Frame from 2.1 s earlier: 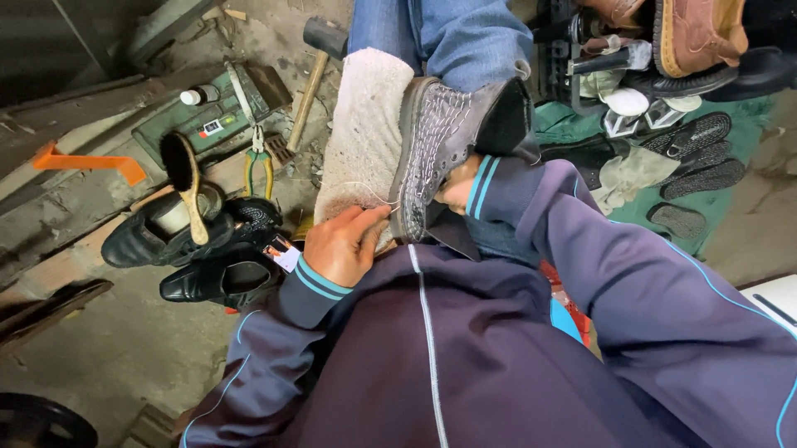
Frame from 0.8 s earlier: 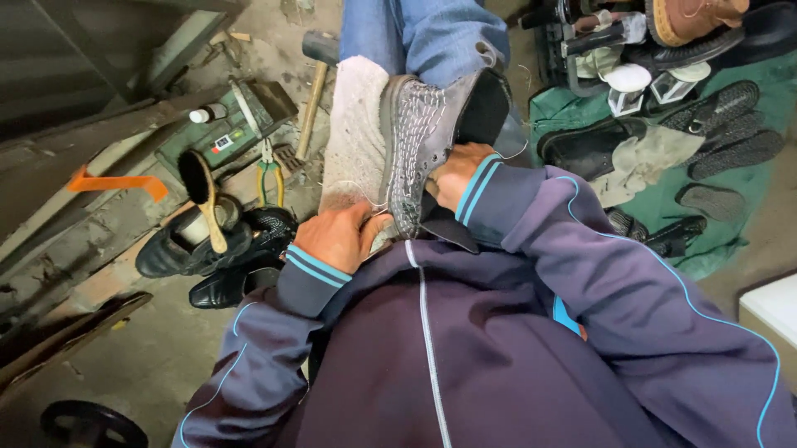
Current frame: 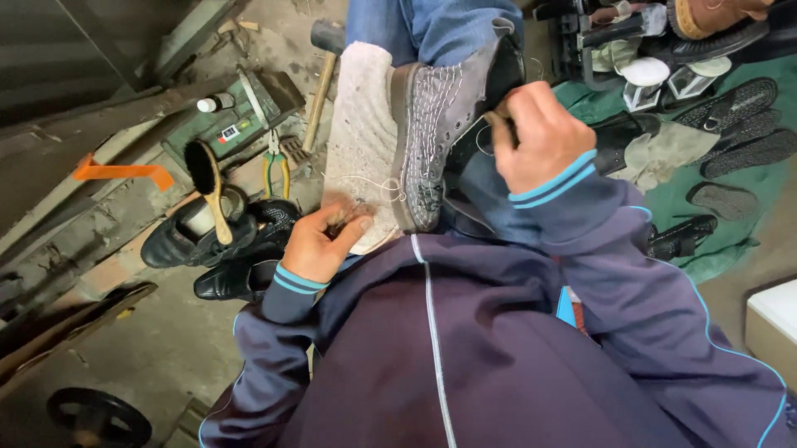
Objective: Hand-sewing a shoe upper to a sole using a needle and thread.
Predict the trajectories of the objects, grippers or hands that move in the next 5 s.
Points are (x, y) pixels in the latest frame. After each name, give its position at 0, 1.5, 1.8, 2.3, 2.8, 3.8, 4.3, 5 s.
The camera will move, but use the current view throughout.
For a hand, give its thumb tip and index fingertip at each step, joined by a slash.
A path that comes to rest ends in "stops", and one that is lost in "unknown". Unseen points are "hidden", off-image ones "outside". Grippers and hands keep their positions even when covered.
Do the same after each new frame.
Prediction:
grey boot with white stitching: (442, 127) (442, 127) (442, 127) (442, 127) (439, 119) (441, 113) (450, 124) (453, 111)
sewing awl needle: (339, 225) hidden (340, 223) (342, 217) (386, 215) (384, 208) (396, 212) (356, 182)
white thread: (389, 188) (385, 192) (388, 192) (504, 128) (497, 132) (546, 89) (485, 134) (371, 172)
left hand: (366, 221)/(354, 233) (365, 196)/(364, 181) (361, 216)/(354, 218) (360, 219)/(351, 182) (410, 208)/(378, 227) (407, 203)/(376, 223) (418, 219)/(393, 202) (353, 208)/(351, 185)
right hand: (494, 113)/(509, 116) (473, 139)/(461, 126) (456, 157)/(456, 158) (578, 92)/(570, 107) (593, 25)/(580, 63) outside/(620, 16) (450, 178)/(451, 158) (408, 192)/(423, 168)

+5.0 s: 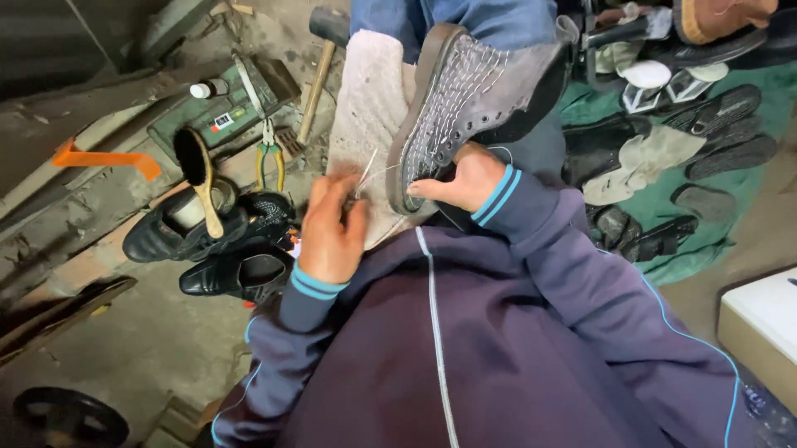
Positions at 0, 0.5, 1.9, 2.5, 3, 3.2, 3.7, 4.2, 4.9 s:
grey boot with white stitching: (463, 106) (461, 108) (448, 104) (449, 102) (435, 123) (435, 123) (446, 115) (450, 109) (446, 123)
sewing awl needle: (364, 177) (386, 186) (401, 189) (395, 193) (389, 196) (388, 197) hidden hidden (382, 190)
white thread: (386, 168) (386, 168) (386, 168) (386, 168) (386, 168) (386, 168) (386, 168) (386, 168) (499, 157)
left hand: (360, 203)/(358, 179) (364, 219)/(379, 196) (381, 223)/(403, 190) (384, 221)/(409, 185) (367, 228)/(399, 194) (365, 229)/(395, 198) (372, 225)/(399, 197) (388, 214)/(400, 178) (365, 207)/(380, 192)
right hand: (417, 188)/(430, 163) (418, 190)/(432, 164) (410, 189)/(423, 167) (414, 181)/(424, 162) (410, 209)/(435, 197) (409, 212)/(437, 201) (413, 205)/(441, 190) (411, 198)/(438, 183) (547, 143)/(540, 135)

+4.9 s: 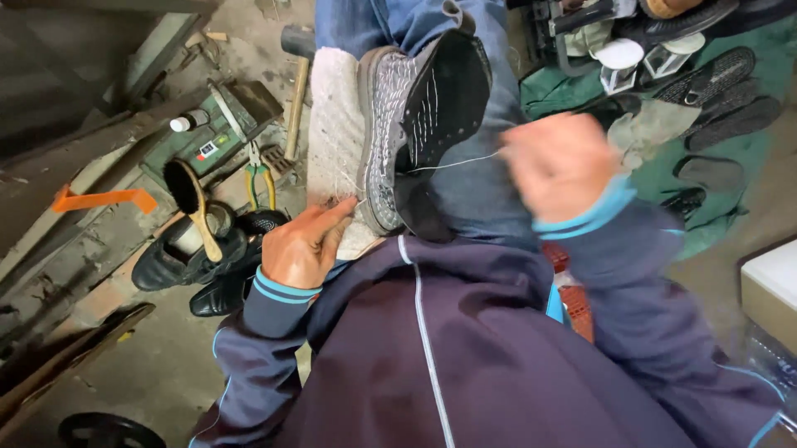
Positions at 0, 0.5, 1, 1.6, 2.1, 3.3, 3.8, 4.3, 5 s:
grey boot with white stitching: (413, 131) (414, 127) (413, 124) (420, 121) (430, 134) (428, 131) stops
sewing awl needle: (357, 203) (360, 202) (357, 205) (353, 207) (354, 209) (357, 208) (344, 218) (332, 227) (309, 247)
white thread: (458, 163) (432, 183) (415, 166) (351, 183) (354, 185) (352, 180) (350, 180) (355, 213) (363, 202)
left hand: (342, 222)/(356, 205) (348, 218)/(357, 201) (342, 218)/(355, 201) (345, 220)/(352, 205) (344, 220)/(350, 207) (359, 215)/(354, 208) (352, 222)/(354, 207) (368, 228)/(321, 241) (343, 228)/(336, 229)
right hand: (511, 142)/(502, 136) (453, 182)/(447, 188) (447, 155)/(439, 160) (431, 174)/(420, 168) (441, 209)/(433, 198) (414, 196)/(411, 189) (420, 169)/(421, 178) (415, 172)/(426, 178) (421, 171)/(434, 157)

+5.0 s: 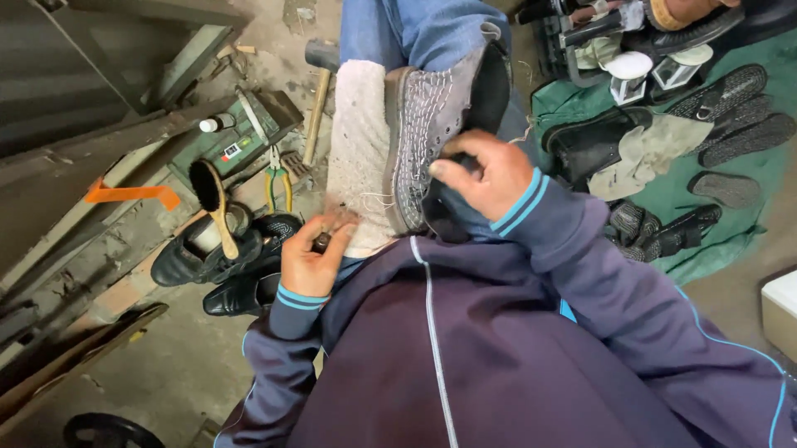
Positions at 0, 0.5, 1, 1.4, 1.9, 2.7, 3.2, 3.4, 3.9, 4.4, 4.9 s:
grey boot with white stitching: (436, 131) (437, 130) (436, 127) (434, 127) (434, 127) (431, 125) (429, 118) (430, 115) (435, 121) (426, 129) (437, 133)
sewing awl needle: (324, 239) (378, 223) (372, 223) (369, 202) (323, 245) (398, 207) (383, 203) (383, 198) (389, 201) (351, 186) (365, 211)
white thread: (377, 198) (377, 195) (379, 192) (465, 163) (507, 123) (488, 142) (497, 136) (496, 126) (511, 130) (499, 97) (492, 106)
left hand: (357, 222)/(350, 222) (389, 219)/(379, 236) (368, 218)/(353, 238) (368, 201)/(365, 195) (343, 242)/(341, 243) (409, 205)/(375, 202) (405, 198)/(381, 197) (405, 195)/(380, 195) (409, 198)/(391, 194) (372, 187)/(348, 165) (393, 224)/(371, 197)
right hand: (433, 167)/(446, 155) (374, 173)/(428, 170) (385, 170)/(413, 164) (461, 174)/(469, 159) (579, 86)/(596, 113) (558, 31)/(551, 66) (557, 12)/(557, 45) outside/(549, 26) outside/(600, 37) (581, 82)/(624, 29) (410, 169)/(422, 148)

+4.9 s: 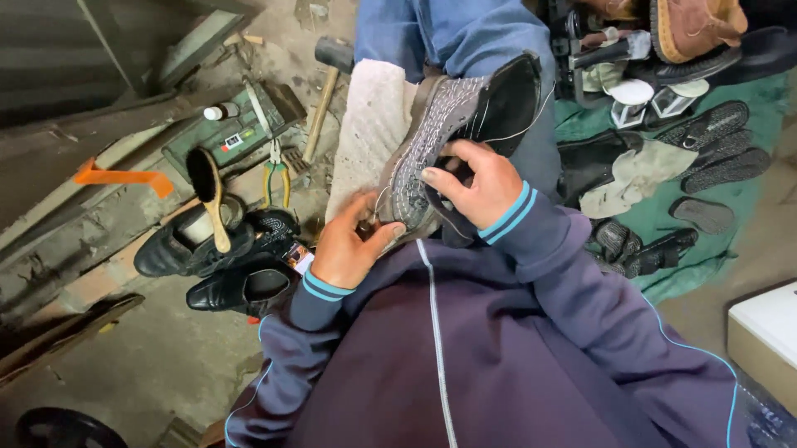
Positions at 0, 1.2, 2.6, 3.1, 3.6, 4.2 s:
sewing awl needle: (374, 212) (384, 204) (400, 205) (395, 205) (389, 205) (385, 211)
white thread: (526, 127) (526, 127) (526, 127) (526, 127) (526, 127) (445, 157)
left hand: (402, 226)/(380, 198) (365, 234)/(374, 214) (377, 234)/(403, 204) (379, 231)/(400, 200) (387, 218)/(386, 187) (381, 220)/(383, 205)
right hand: (425, 173)/(436, 152) (401, 219)/(430, 180) (408, 219)/(422, 175) (402, 216)/(421, 176) (405, 215)/(419, 165) (458, 148)/(467, 152)

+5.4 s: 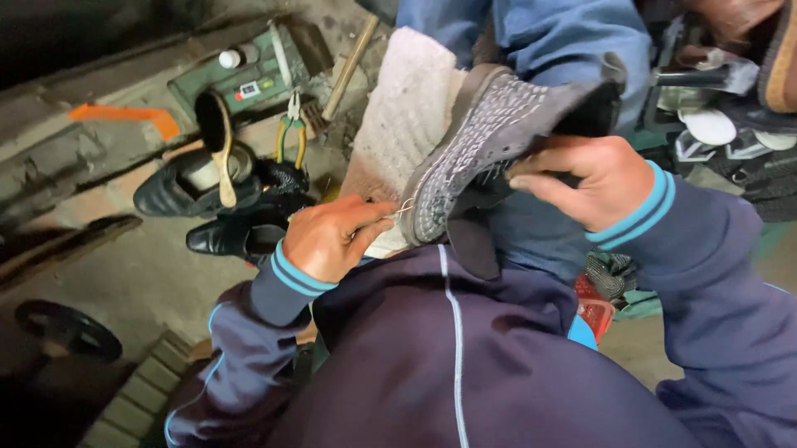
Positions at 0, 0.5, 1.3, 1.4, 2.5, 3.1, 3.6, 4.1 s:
grey boot with white stitching: (492, 143) (486, 150) (481, 175) (476, 182) (479, 198) (506, 174) (504, 173) (483, 177)
sewing awl needle: (391, 215) (371, 212) (372, 220) (368, 222) (391, 232) hidden hidden (382, 229)
white thread: (408, 205) (395, 202) (403, 207) (399, 211) (381, 252) stops
left hand: (385, 224)/(393, 208) (372, 210)/(382, 200) (376, 235)/(382, 210) (369, 229)/(381, 211) (376, 233)/(398, 222) (394, 234)/(406, 217) (391, 238)/(406, 223) (379, 236)/(390, 217)
right hand: (519, 183)/(512, 175) (459, 182)/(456, 178) (464, 186)/(473, 191) (467, 199)/(479, 210) (413, 229)/(449, 235) (461, 195)/(496, 207) (454, 202)/(498, 203) (453, 209)/(479, 201)

